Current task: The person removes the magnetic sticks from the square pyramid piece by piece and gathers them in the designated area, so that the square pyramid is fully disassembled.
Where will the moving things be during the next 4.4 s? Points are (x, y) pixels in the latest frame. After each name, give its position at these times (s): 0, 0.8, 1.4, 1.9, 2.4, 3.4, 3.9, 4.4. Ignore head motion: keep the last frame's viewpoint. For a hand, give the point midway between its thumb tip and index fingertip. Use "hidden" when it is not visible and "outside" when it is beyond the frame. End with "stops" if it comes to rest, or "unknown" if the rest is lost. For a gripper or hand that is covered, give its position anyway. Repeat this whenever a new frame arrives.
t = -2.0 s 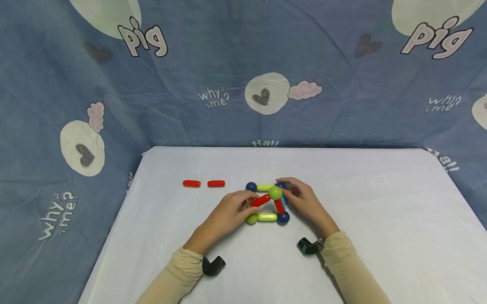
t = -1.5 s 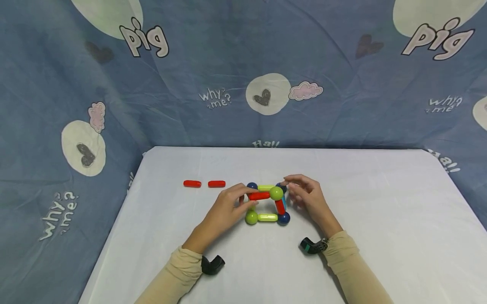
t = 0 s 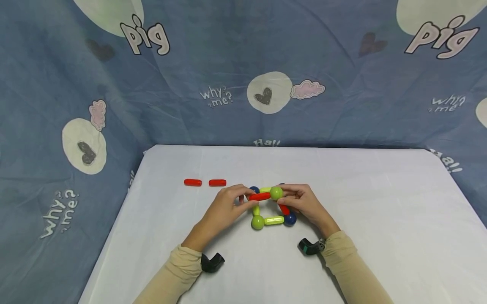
red magnetic stick: (259, 197) (258, 196) (258, 196) (259, 196) (236, 179) (200, 174) (201, 176) (205, 176)
left hand: (250, 199) (248, 199) (249, 199) (248, 198) (226, 183) (191, 177) (193, 180) (197, 180)

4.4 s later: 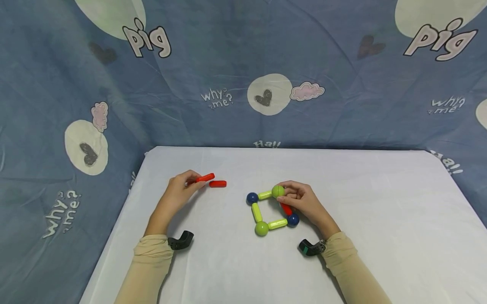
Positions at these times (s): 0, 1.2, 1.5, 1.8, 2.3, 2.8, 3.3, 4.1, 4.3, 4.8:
red magnetic stick: (205, 177) (172, 184) stops
left hand: (197, 181) (163, 184) (166, 187) (169, 186) (169, 185) (184, 183) (186, 184) (177, 185) (181, 184) (185, 183)

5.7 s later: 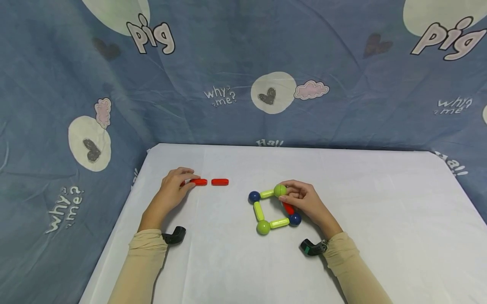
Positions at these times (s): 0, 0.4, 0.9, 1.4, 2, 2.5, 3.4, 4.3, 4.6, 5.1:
red magnetic stick: (288, 208) (289, 208) (287, 207) (287, 208) (272, 210) stops
green magnetic ball: (280, 191) (280, 191) (279, 192) (279, 192) (260, 203) (261, 204) (243, 191) (254, 178) (261, 174) (260, 175)
left hand: (191, 181) (192, 176) (221, 180) (255, 209) (256, 206) (257, 206) (240, 193) (249, 179) (257, 174) (255, 175)
right hand: (272, 192) (272, 192) (274, 194) (273, 194) (265, 208) stops

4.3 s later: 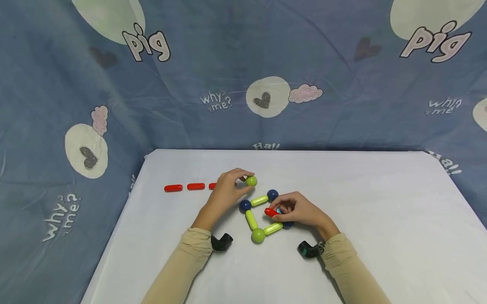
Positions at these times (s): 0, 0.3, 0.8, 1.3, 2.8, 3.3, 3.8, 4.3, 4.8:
red magnetic stick: (272, 213) (272, 213) (271, 212) (272, 212) (272, 214) (271, 215) (271, 218) (270, 219) (255, 199)
left hand: (246, 182) (254, 177) (252, 178) (254, 178) (266, 203) (263, 216) (267, 222) (266, 221) (252, 202)
right hand: (264, 214) (264, 213) (264, 213) (264, 213) (265, 213) (267, 216) (271, 226) stops

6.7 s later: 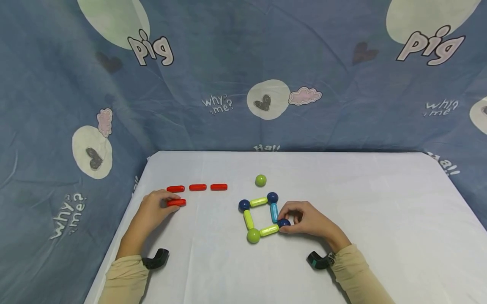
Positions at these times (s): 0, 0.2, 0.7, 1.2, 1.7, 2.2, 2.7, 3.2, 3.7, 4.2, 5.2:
light blue magnetic stick: (274, 213) (274, 213) (274, 213) (274, 213) (274, 213) (274, 213) (274, 213) (270, 223) (266, 227) (268, 225) (260, 227)
magnetic frame of green sticks and balls: (263, 216) (264, 216) (264, 216) (263, 216) (263, 215) (263, 216) (263, 217) (259, 222) (257, 223) (258, 219) (255, 222)
left hand: (173, 203) (171, 203) (170, 201) (169, 202) (171, 201) (169, 200) (187, 199) (235, 231) (242, 237) (240, 231) (241, 227)
right hand: (272, 225) (272, 224) (272, 224) (272, 224) (272, 224) (272, 224) (271, 226) (265, 230) (259, 228) (264, 225) (265, 225)

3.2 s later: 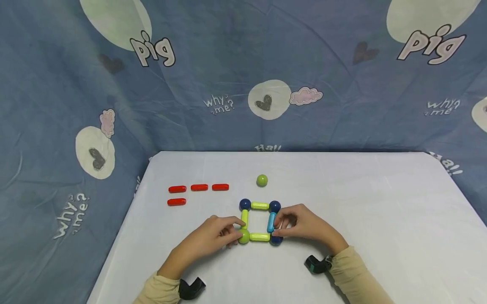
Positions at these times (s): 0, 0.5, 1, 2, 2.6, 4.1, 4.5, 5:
light blue magnetic stick: (272, 222) (269, 226) (271, 224) (262, 226) (256, 230) (255, 232) (245, 220) (238, 216)
left hand: (237, 230) (244, 236) (242, 231) (242, 226) (248, 231) (248, 233) (237, 224) (229, 221)

